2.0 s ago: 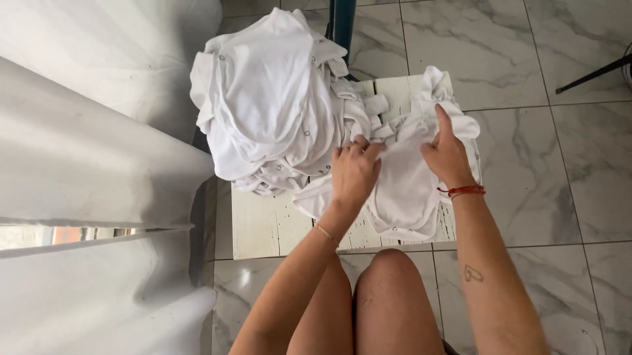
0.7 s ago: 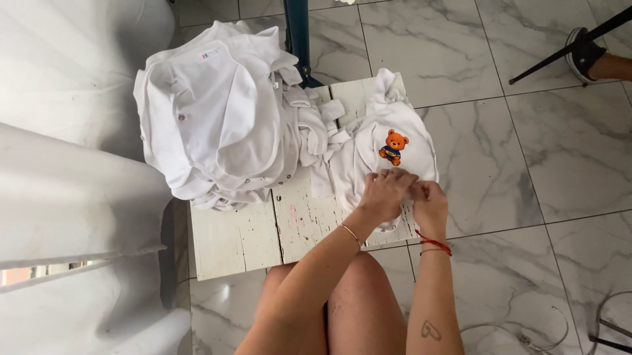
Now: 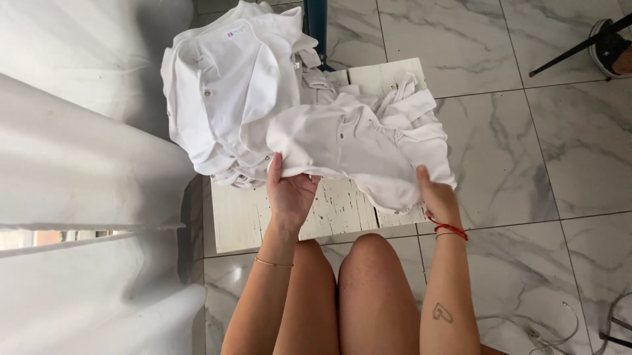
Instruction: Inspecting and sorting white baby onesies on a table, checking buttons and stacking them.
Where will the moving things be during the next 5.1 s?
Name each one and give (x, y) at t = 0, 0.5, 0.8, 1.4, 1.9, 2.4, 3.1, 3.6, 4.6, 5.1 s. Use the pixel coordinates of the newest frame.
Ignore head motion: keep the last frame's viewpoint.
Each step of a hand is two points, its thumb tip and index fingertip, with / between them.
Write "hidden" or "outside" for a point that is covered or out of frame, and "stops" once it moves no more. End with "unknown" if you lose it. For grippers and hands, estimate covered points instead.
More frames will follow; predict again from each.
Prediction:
white baby onesie with teddy bear print: (355, 150) (352, 174) (374, 170) (366, 170) (378, 168) (375, 155) (363, 156) (369, 163) (375, 167) (373, 168)
left hand: (276, 156)/(296, 147) (247, 194)/(230, 194) (349, 180)/(355, 174) (350, 164)/(349, 150) (399, 110)/(389, 108) (372, 164)/(379, 159) (363, 202)/(360, 194) (364, 212)/(358, 210) (364, 210)/(363, 213) (367, 237)/(367, 226)
right hand: (419, 170)/(420, 197) (454, 179)/(459, 186) (468, 173)/(476, 187) (416, 193)/(424, 197) (415, 200)/(411, 204) (420, 199)/(415, 221) (394, 219)/(402, 192) (389, 224)/(388, 225) (423, 205)/(416, 198) (390, 224)/(391, 220)

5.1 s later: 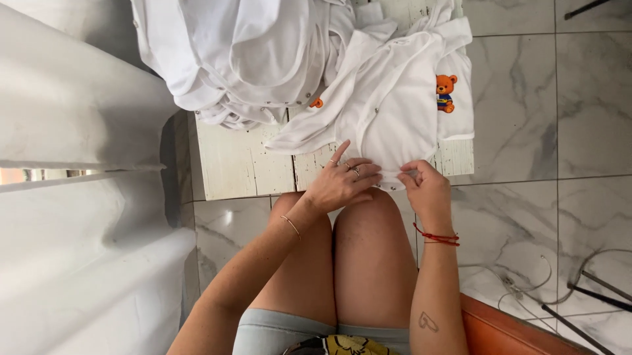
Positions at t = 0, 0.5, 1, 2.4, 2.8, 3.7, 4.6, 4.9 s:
small orange marking tool: hidden hidden hidden hidden hidden (410, 173) (383, 169) (384, 170)
left hand: (375, 190)/(377, 178) (378, 181)/(371, 180) (373, 173)/(364, 171) (372, 172)/(366, 171) (369, 172)/(368, 171) (368, 173)/(366, 167) (367, 175)/(363, 173) (365, 179)/(362, 180)
right hand: (401, 177)/(403, 173) (394, 181)/(397, 176) (401, 175)/(408, 175) (405, 188)/(415, 180) (411, 179)/(418, 178) (394, 169)/(401, 160) (372, 167)/(374, 165) (376, 170)/(377, 168)

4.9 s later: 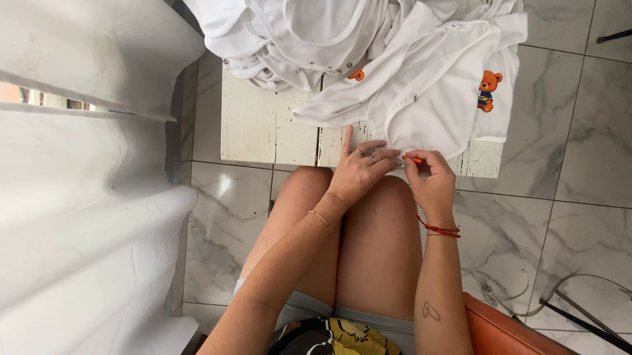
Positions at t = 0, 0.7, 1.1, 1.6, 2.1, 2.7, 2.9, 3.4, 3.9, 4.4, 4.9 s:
white baby onesie with teddy bear print: (430, 96) (427, 95) (427, 97) (427, 97) (427, 96) (425, 97) (425, 97) (424, 97) (424, 96) (431, 104) outside
small orange marking tool: (416, 160) (429, 158) (436, 161) (414, 162) (434, 158) (441, 163) (434, 166) (431, 167) (479, 146) (515, 49) outside
left hand: (394, 165)/(390, 166) (394, 163)/(392, 162) (399, 159)/(395, 157) (398, 163)/(394, 164) (398, 163)/(393, 163) (400, 157)/(399, 156) (403, 158)/(410, 166) (400, 159)/(407, 167) (411, 154)/(406, 149) (401, 63)/(388, 59) outside
right hand: (408, 158)/(408, 156) (421, 157)/(420, 152) (432, 158)/(430, 156) (408, 161)/(409, 159) (427, 158)/(427, 154) (433, 161)/(435, 159) (430, 162)/(431, 162) (428, 165)/(427, 164) (491, 140)/(491, 132) (485, 50)/(487, 47) outside

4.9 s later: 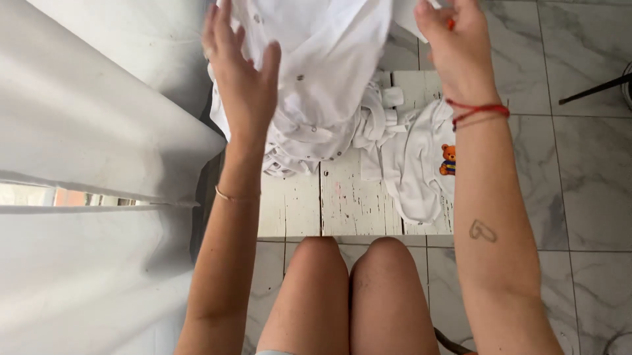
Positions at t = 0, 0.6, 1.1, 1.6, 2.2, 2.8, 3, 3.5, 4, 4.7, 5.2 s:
white baby onesie with teddy bear print: (316, 54) (306, 83) stops
white baby onesie with teddy bear print: (420, 160) (438, 152) (409, 178) (395, 235) (428, 236) (412, 163) stops
left hand: (270, 47)/(227, 3) (446, 177)/(446, 172) (407, 169)/(408, 166) (340, 205)/(332, 161) (366, 191)/(359, 186) (379, 193)/(388, 194) (388, 192)/(388, 192) (389, 192)/(382, 195) (396, 176)/(389, 174) (398, 183)/(400, 185) (409, 218)/(399, 207)
right hand: (423, 5)/outside (481, 169)/(484, 171) (443, 187)/(465, 155) (481, 216)/(481, 224) (508, 193)/(521, 197) (428, 203)/(437, 205) (430, 196)/(444, 192) (452, 197)/(451, 192) (427, 208)/(432, 185) (441, 205)/(436, 195) (424, 217)/(422, 198)

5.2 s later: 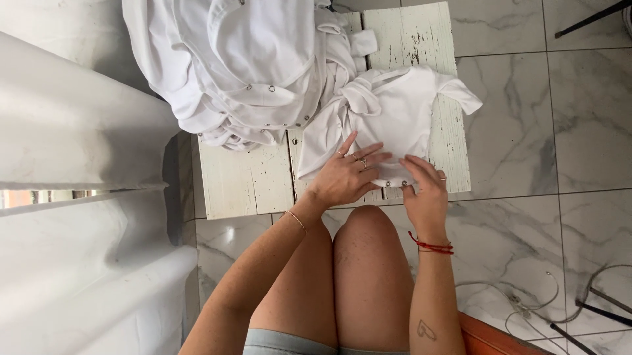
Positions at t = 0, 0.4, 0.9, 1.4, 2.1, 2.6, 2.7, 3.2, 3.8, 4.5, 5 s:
left hand: (386, 187)/(375, 175) (378, 189)/(381, 183) (382, 185)/(382, 179) (385, 186)/(375, 171) (383, 177)/(369, 168) (375, 171)/(370, 158) (378, 162)/(369, 156) (384, 185)/(369, 176) (380, 193)/(375, 189) (376, 198)/(376, 193) (374, 190)/(372, 188)
right hand: (404, 183)/(400, 162) (398, 191)/(397, 177) (390, 182)/(394, 179) (427, 158)/(421, 152) (425, 165)/(425, 156) (414, 167)/(411, 167) (416, 165)/(412, 168) (395, 180)/(397, 180) (386, 190)/(389, 187) (396, 193)/(392, 190) (395, 192)/(398, 190)

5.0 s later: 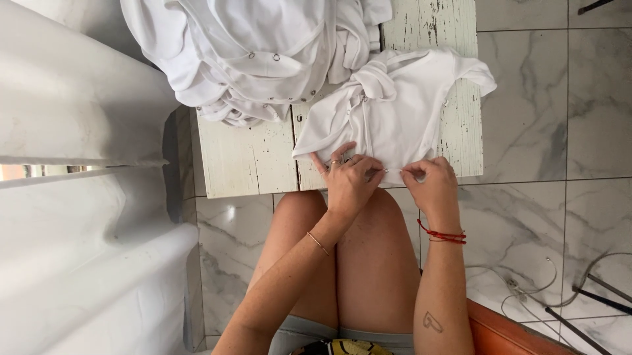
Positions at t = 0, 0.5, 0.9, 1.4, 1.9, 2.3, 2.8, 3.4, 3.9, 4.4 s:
white baby onesie with teddy bear print: (398, 110) (396, 111) (395, 111) (397, 110) (395, 111) (397, 111) (397, 110) (398, 115) (402, 136) outside
small orange marking tool: hidden hidden (406, 167) (395, 169) (409, 160) (412, 163) (407, 169) (449, 168) hidden hidden
left hand: (381, 172)/(379, 170) (378, 173)/(376, 173) (375, 176)/(373, 173) (377, 175)/(373, 174) (379, 173)/(374, 174) (379, 169)/(372, 172) (378, 168)/(371, 172) (395, 180)/(391, 170) (414, 161)/(405, 144) (232, 169)/(230, 135)
right hand: (403, 175)/(406, 173) (403, 172)/(407, 172) (404, 172)/(401, 157) (386, 168)/(386, 164) (409, 159)/(406, 157) (416, 161)/(410, 160) (405, 166)/(402, 166) (462, 163)/(453, 165) (442, 44)/(417, 56) outside

